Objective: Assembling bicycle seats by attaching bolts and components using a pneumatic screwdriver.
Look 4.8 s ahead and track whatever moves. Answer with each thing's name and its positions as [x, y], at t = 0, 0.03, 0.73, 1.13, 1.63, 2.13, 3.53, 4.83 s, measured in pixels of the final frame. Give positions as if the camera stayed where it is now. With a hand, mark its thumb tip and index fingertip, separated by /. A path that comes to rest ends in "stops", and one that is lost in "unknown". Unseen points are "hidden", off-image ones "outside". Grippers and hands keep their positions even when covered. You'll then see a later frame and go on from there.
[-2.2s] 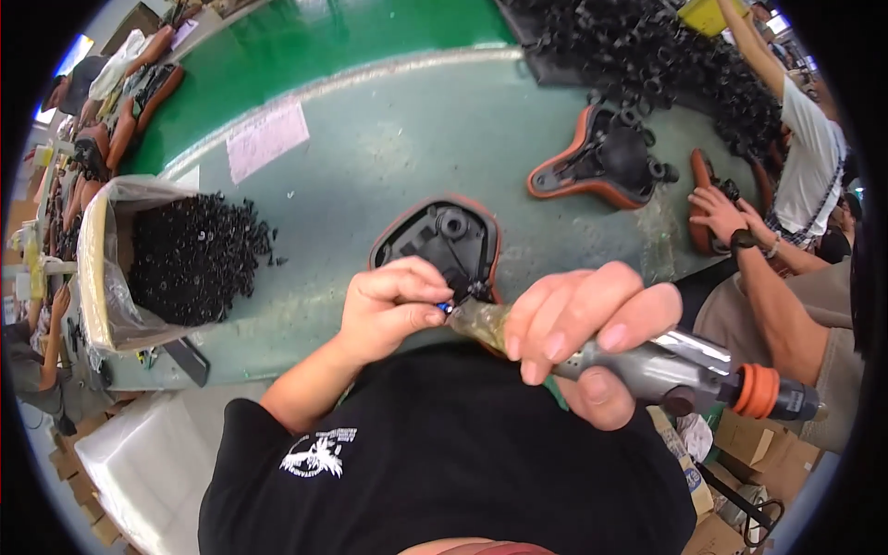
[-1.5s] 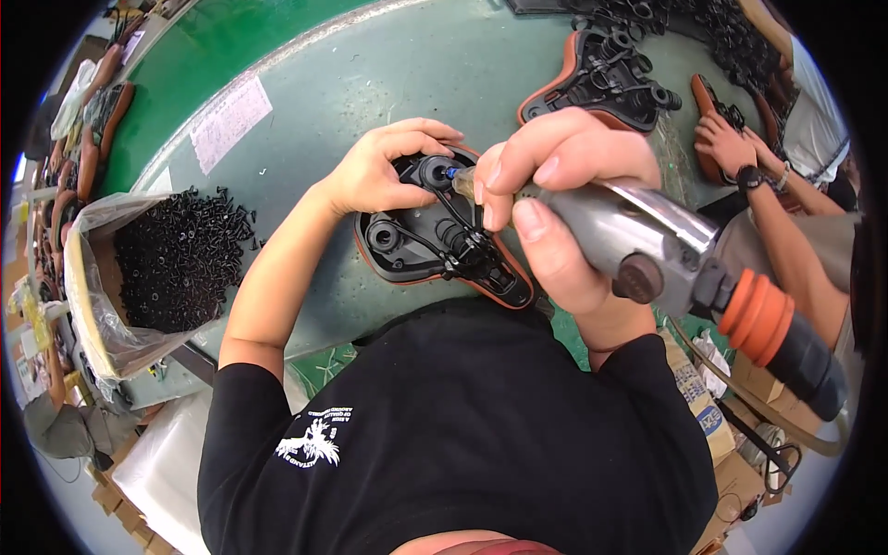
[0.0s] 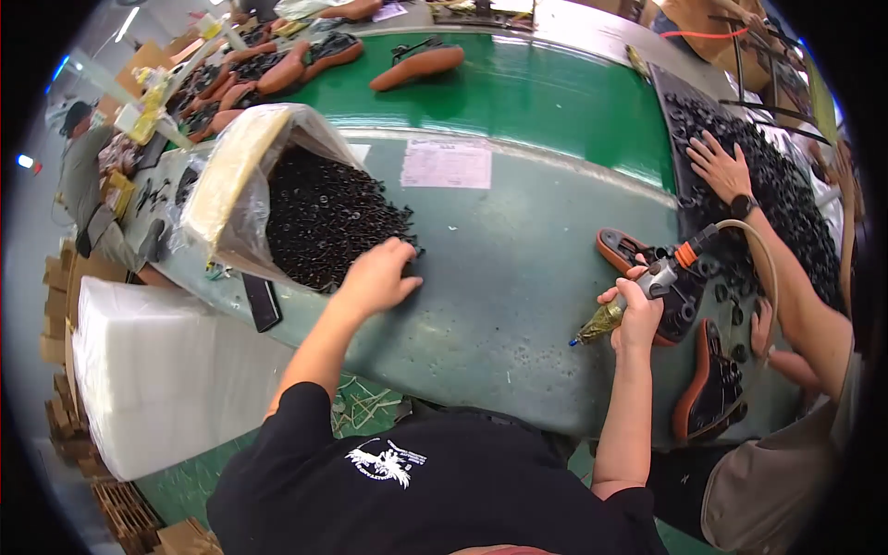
pneumatic screwdriver: [649, 284] [646, 282] [688, 422] [670, 437] [668, 414] [616, 365] [678, 427] [710, 440]
brown and black bicycle saddle: [658, 289] [657, 286] [569, 336] [569, 336] [569, 335] [555, 335] [570, 349] [581, 359]
left hand: [416, 276]/[409, 260] [414, 284]/[406, 267] [484, 313]/[494, 312] [527, 372]/[548, 367] [528, 329]/[539, 277] [544, 324]/[539, 288] [474, 271]/[477, 264] [564, 331]/[591, 287]
right hand: [621, 281]/[630, 269] [619, 276]/[627, 264] [651, 433]/[671, 387] [641, 447]/[675, 418] [633, 408]/[666, 380] [574, 344]/[599, 317] [672, 439]/[702, 410] [688, 426]/[720, 407]

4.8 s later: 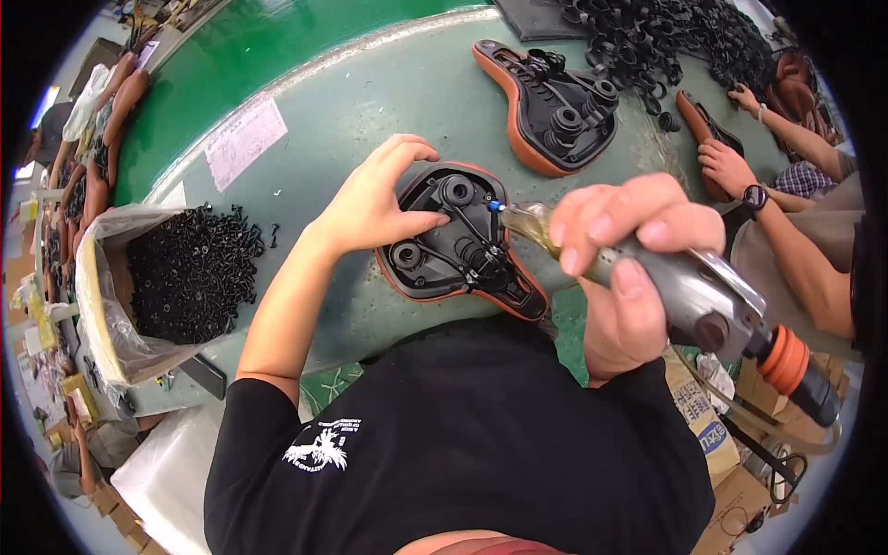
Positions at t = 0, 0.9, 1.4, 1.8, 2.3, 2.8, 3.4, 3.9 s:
pneumatic screwdriver: [673, 289] [525, 182] [626, 212] [570, 220] [607, 234] [662, 279] [664, 288] [611, 377]
brown and black bicycle saddle: [455, 239] [445, 262] [267, 104] [154, 76] stops
brown and black bicycle saddle: [551, 108] [551, 108] [551, 108] [551, 108] [492, 157] [439, 224] stops
left hand: [435, 213]/[431, 150] [460, 221]/[448, 193] [234, 104]/[223, 100] [446, 73]/[479, 33] [449, 243]/[415, 212] [281, 242]/[271, 236] [274, 251]/[268, 247] [409, 283]/[426, 269]
right hand: [627, 275]/[665, 230] [447, 184]/[450, 175] [550, 203]/[561, 174] [517, 225]/[532, 183] [549, 237]/[562, 214] [549, 272]/[575, 214] [546, 295]/[555, 232] [574, 405]/[610, 352]

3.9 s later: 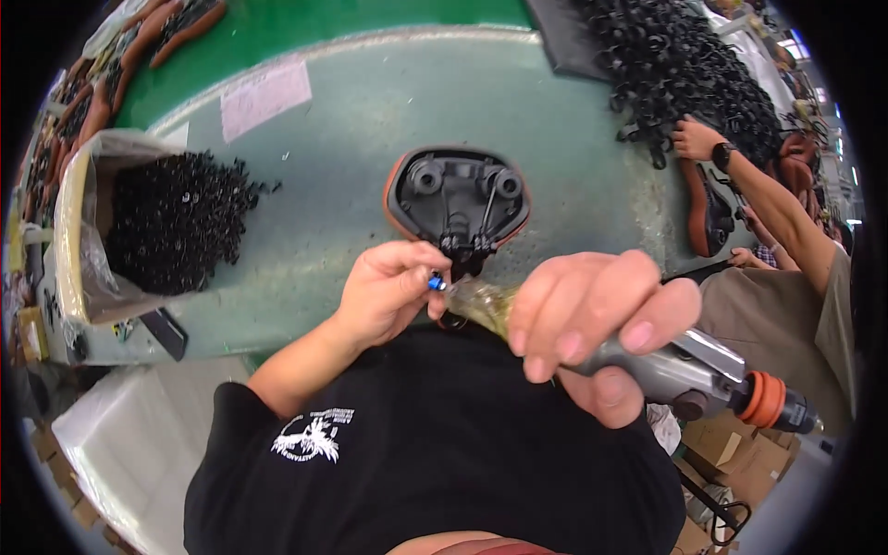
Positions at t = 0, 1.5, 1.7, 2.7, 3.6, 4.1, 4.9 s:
pneumatic screwdriver: [638, 358] [591, 232] [537, 231] [493, 183] [658, 268] [707, 333] [688, 297]
brown and black bicycle saddle: [457, 208] [468, 220] [467, 225] [472, 246] [463, 222] [463, 222] [472, 229]
left hand: [415, 268]/[435, 257] [450, 207]/[436, 177] [453, 209]/[439, 176] [453, 199]/[443, 167] [276, 188]/[268, 182] [448, 258]/[465, 246] [455, 205]/[473, 144]
right hand: [600, 385]/[644, 334] [569, 235]/[571, 170] [479, 220]/[478, 170] [415, 187]/[393, 154] [574, 267]/[593, 217] [634, 336]/[677, 305] [665, 298]/[704, 252]

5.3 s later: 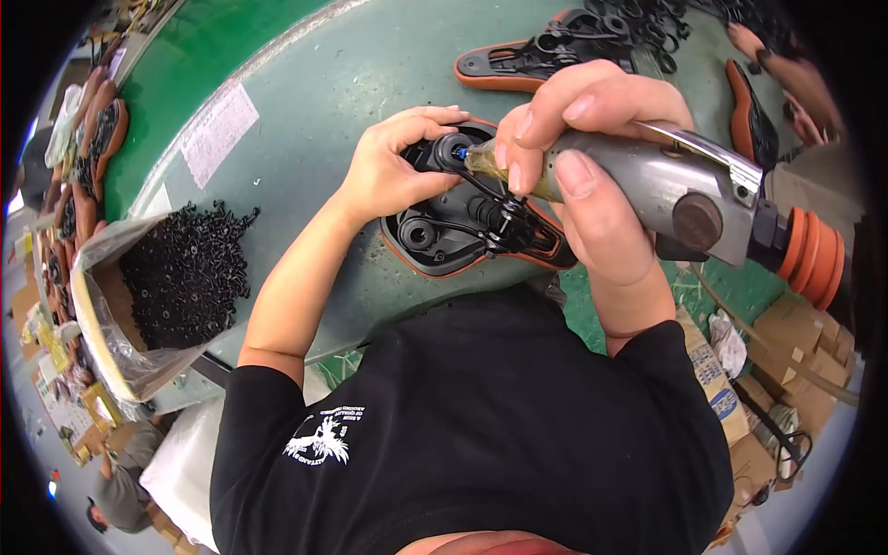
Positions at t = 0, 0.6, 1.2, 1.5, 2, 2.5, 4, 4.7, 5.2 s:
pneumatic screwdriver: [666, 197] [566, 137] [616, 117] [547, 71] [604, 216] [592, 376] [443, 264] [560, 291] [659, 351]
brown and black bicycle saddle: [465, 205] [455, 217] [168, 104] [113, 131] [113, 131] [113, 131] hidden hidden hidden
brown and black bicycle saddle: [548, 55] [548, 55] [548, 55] [526, 61] [459, 185] [419, 208] [465, 186] [468, 197] [468, 197]
left hand: [452, 176]/[451, 138] [464, 178]/[455, 144] [174, 147]/[161, 145] [259, 230]/[244, 223] [257, 211]/[249, 213] [414, 274]/[424, 256] [423, 184]/[401, 152] [266, 220]/[255, 214] [434, 259]/[453, 239]
right hand: [562, 166]/[575, 102] [446, 139]/[433, 100] [578, 106]/[581, 88] [506, 88]/[504, 70] [571, 256]/[566, 226] [563, 391]/[615, 335] [387, 228]/[365, 212] [519, 282]/[536, 216] [672, 404]/[732, 385]

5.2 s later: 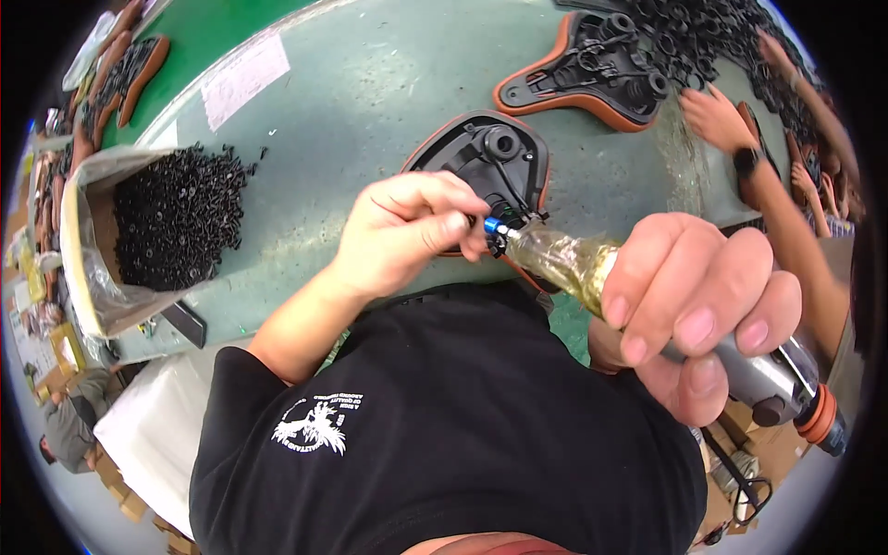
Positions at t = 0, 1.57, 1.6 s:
pneumatic screwdriver: [680, 319] [629, 204] [630, 202]
brown and black bicycle saddle: [483, 173] [484, 211] [484, 211]
left hand: [451, 224]/[472, 207] [488, 180]/[495, 143] [488, 180]/[495, 144]
right hand: [687, 377]/[750, 348] [544, 171]/[575, 132] [545, 171]/[576, 132]

